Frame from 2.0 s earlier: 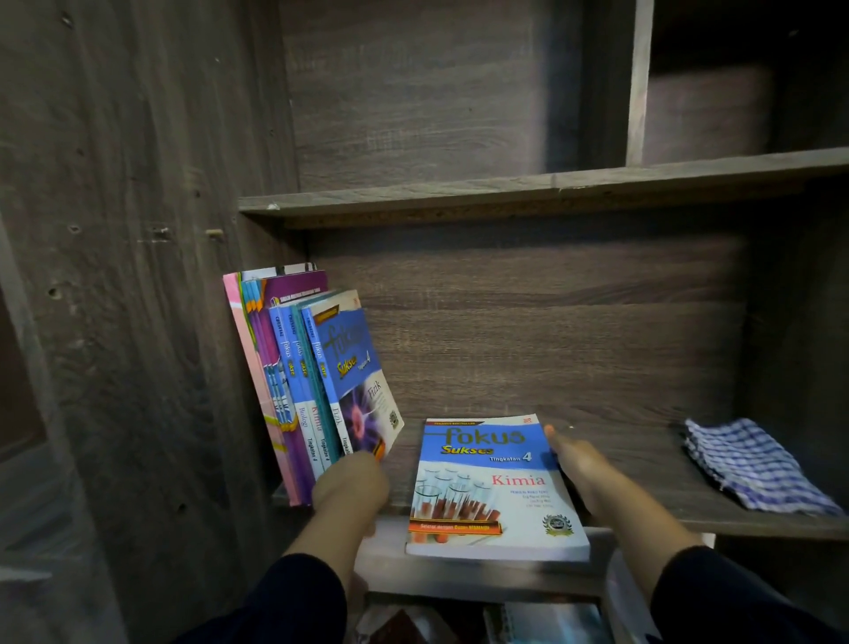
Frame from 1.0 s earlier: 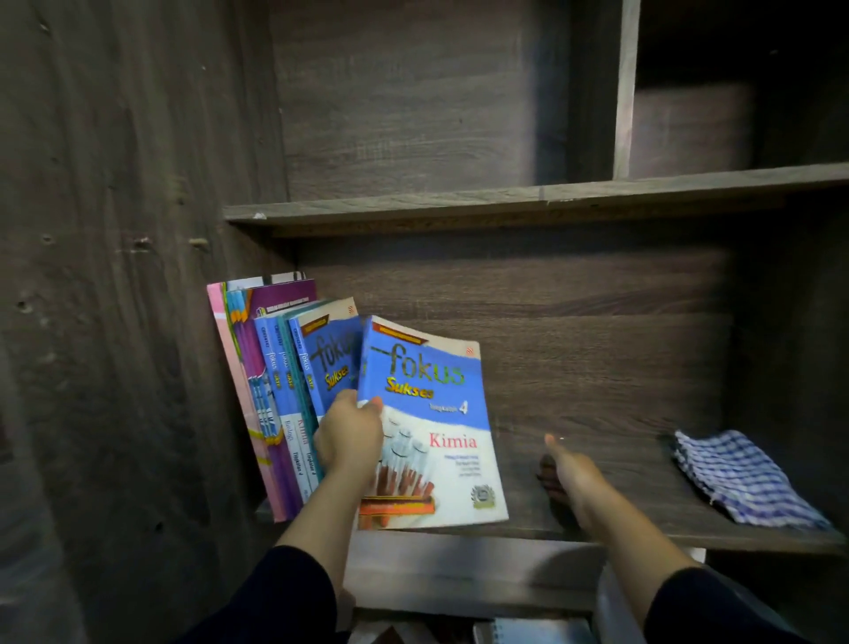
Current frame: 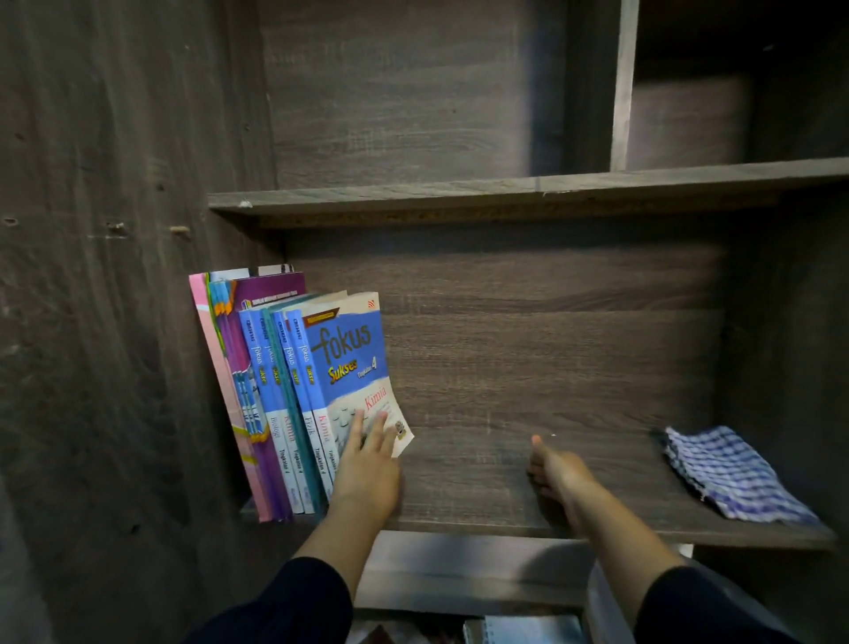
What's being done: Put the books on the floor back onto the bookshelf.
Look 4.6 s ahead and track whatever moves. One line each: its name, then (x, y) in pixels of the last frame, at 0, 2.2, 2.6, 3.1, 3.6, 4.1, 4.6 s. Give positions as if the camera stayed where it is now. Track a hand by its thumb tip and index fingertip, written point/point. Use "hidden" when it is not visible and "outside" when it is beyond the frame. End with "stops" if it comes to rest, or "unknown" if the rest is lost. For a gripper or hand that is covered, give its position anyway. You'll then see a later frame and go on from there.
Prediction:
blue and white Kimia textbook: (348, 385) (324, 388) stops
yellow and blue spiral notebooks: (531, 631) outside outside outside outside outside outside
comic stack with dark Thailand cover: hidden hidden hidden hidden hidden (529, 584) (528, 541)
left hand: (397, 463)/(393, 447) outside outside unknown

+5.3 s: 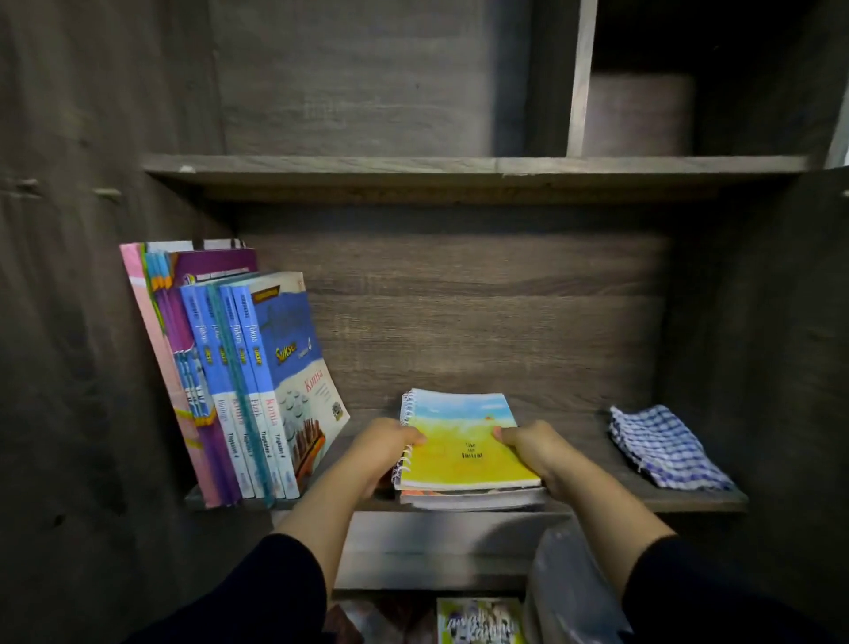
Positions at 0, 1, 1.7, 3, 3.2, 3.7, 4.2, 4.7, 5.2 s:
yellow and blue spiral notebooks: (463, 440) (308, 399) (308, 401) (297, 403) stops
comic stack with dark Thailand cover: (471, 498) (463, 459) (463, 459) (465, 459) (463, 458) (468, 459) (462, 392) (465, 399) (440, 393)
left hand: (422, 442)/(423, 441) (304, 428)/(299, 405) (355, 465)/(365, 454) (423, 453)/(410, 456) (419, 449)/(409, 456) (438, 456)/(434, 454) (426, 412)/(414, 381) (430, 436)/(417, 398) (407, 431)/(389, 413)
right hand: (495, 435)/(495, 443) (496, 420)/(488, 447) (494, 421)/(488, 447) (509, 456)/(511, 460) (501, 451)/(506, 459) (508, 449)/(513, 457) (511, 399)/(514, 376) (502, 432)/(506, 388) (478, 432)/(498, 399)

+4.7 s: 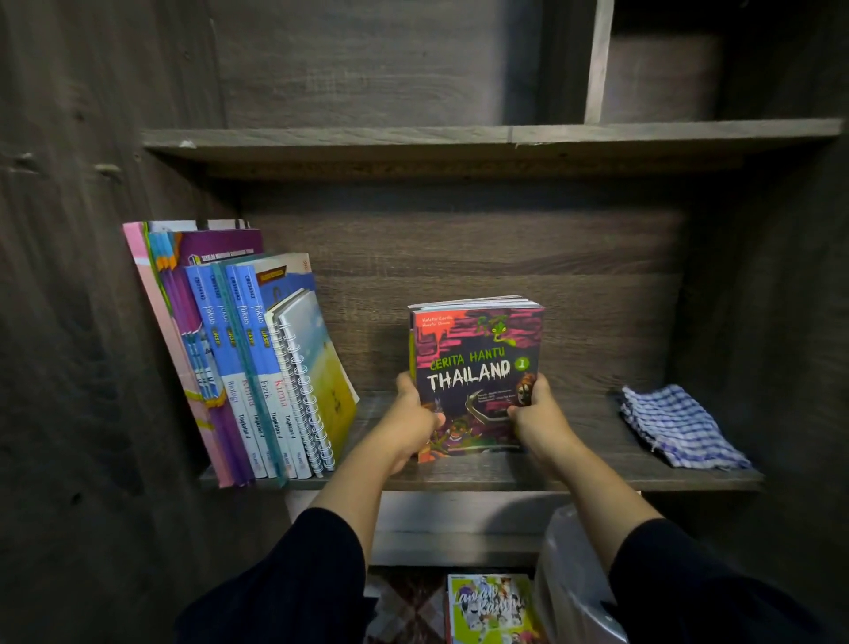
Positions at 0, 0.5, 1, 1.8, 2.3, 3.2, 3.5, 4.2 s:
comic stack with dark Thailand cover: (476, 380) (450, 373) (352, 364) (335, 370) (334, 364) (338, 361) (339, 362) (348, 389)
left hand: (440, 416)/(427, 379) (417, 412)/(399, 393) (348, 423)/(325, 409) (343, 422)/(295, 377) (382, 448)/(381, 423) (362, 451)/(371, 412) (364, 451)/(366, 423) (332, 321)/(331, 297)
right hand: (513, 413)/(517, 368) (489, 412)/(509, 380) (443, 459)/(444, 425) (430, 462)/(415, 415) (463, 462)/(454, 430) (462, 457)/(452, 438) (459, 461)/(449, 440) (426, 458)/(425, 436)

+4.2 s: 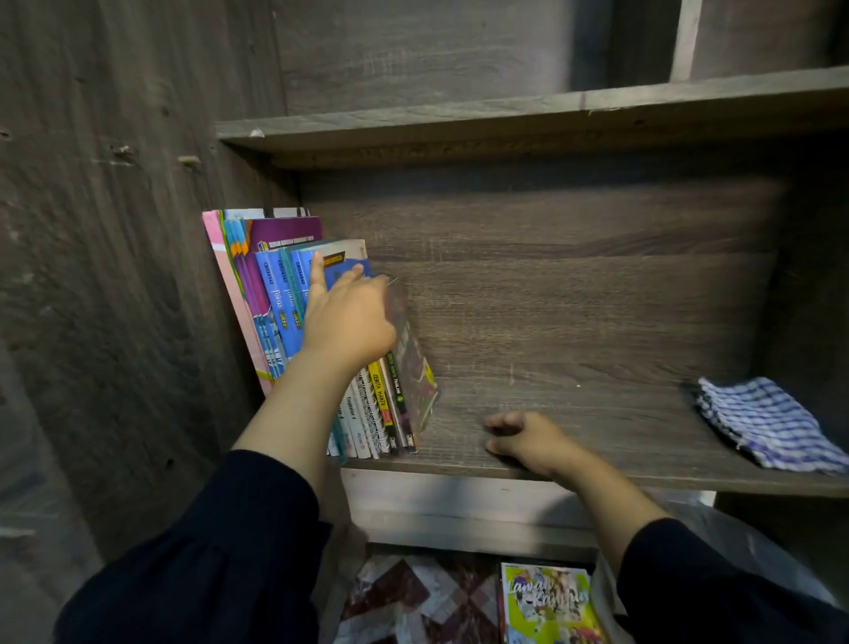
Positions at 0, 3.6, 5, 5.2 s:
comic stack with lime Lawak Kampus cover: (549, 609) (547, 597) (550, 367) (543, 372)
left hand: (392, 304)/(389, 281) (503, 642)/(502, 604) (492, 385)/(492, 344) (495, 403)/(486, 362)
right hand: (483, 444)/(481, 422) (583, 628)/(586, 616) (590, 397)/(596, 335) (572, 406)/(586, 348)

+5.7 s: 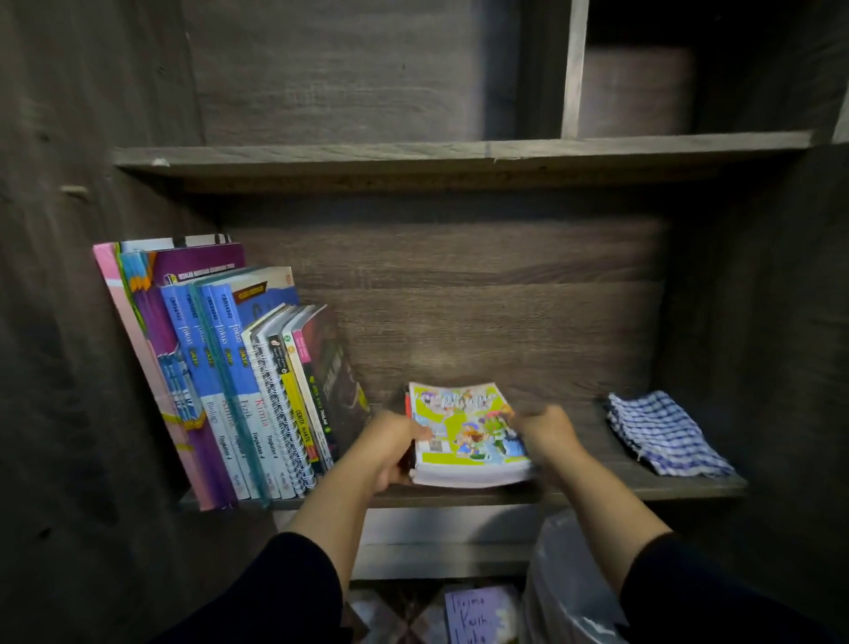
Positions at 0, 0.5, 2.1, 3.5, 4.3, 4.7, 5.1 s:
comic stack with lime Lawak Kampus cover: (466, 430) (470, 451) (345, 370) (341, 387) stops
purple and green novel: (483, 619) (483, 619) (483, 619) outside outside outside outside
small blue Oxford dictionary: outside outside outside outside outside (448, 587) (446, 598)
left hand: (430, 438)/(439, 435) (434, 452)/(438, 461) (375, 479)/(385, 458) outside outside outside/(431, 634) outside/(427, 622)
right hand: (503, 420)/(505, 431) (510, 446)/(516, 450) (477, 455)/(471, 450) outside outside outside/(467, 636) outside/(472, 624)

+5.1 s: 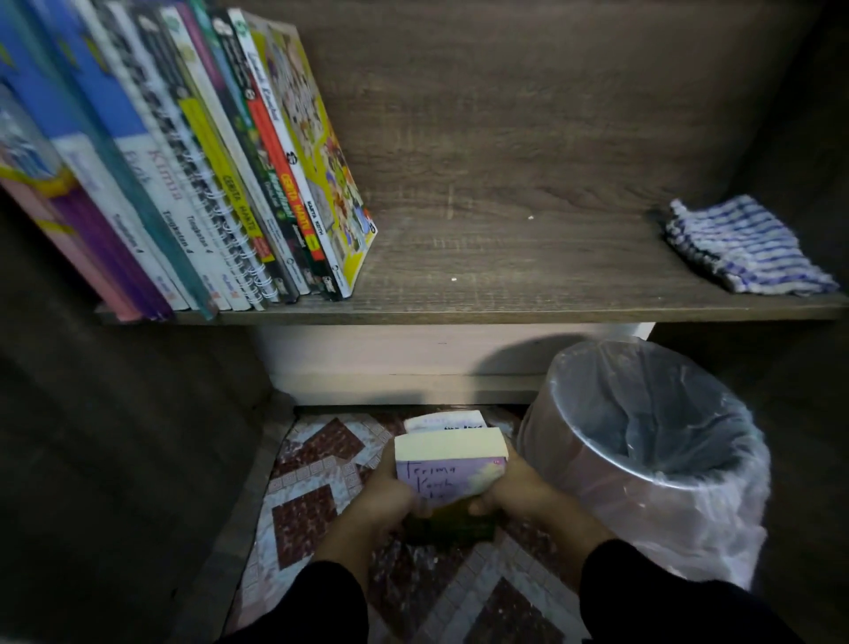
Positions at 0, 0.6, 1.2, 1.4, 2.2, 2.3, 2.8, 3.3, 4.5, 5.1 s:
purple and green novel: (451, 486) (646, 437) (570, 122) (554, 159) outside outside outside outside outside outside
small blue Oxford dictionary: (444, 421) (473, 378) (522, 303) (520, 290) (515, 240) (515, 240) (515, 240) (511, 243) (504, 212) (387, 109)
left hand: (422, 510)/(422, 442) (500, 392)/(473, 307) (478, 153)/(479, 207) (470, 207)/(478, 222) (402, 189)/(344, 174) (401, 192)/(346, 177) (387, 253)/(405, 213) (403, 242)/(402, 213) (489, 178)/(461, 180) (404, 223)/(439, 108)
right hand: (474, 507)/(470, 444) (587, 406)/(549, 322) (562, 161)/(534, 185) (571, 162)/(538, 196) (561, 181)/(548, 217) (560, 182)/(546, 217) (546, 221)/(528, 230) (549, 260)/(530, 248) (558, 237)/(537, 218) (524, 263)/(514, 243)

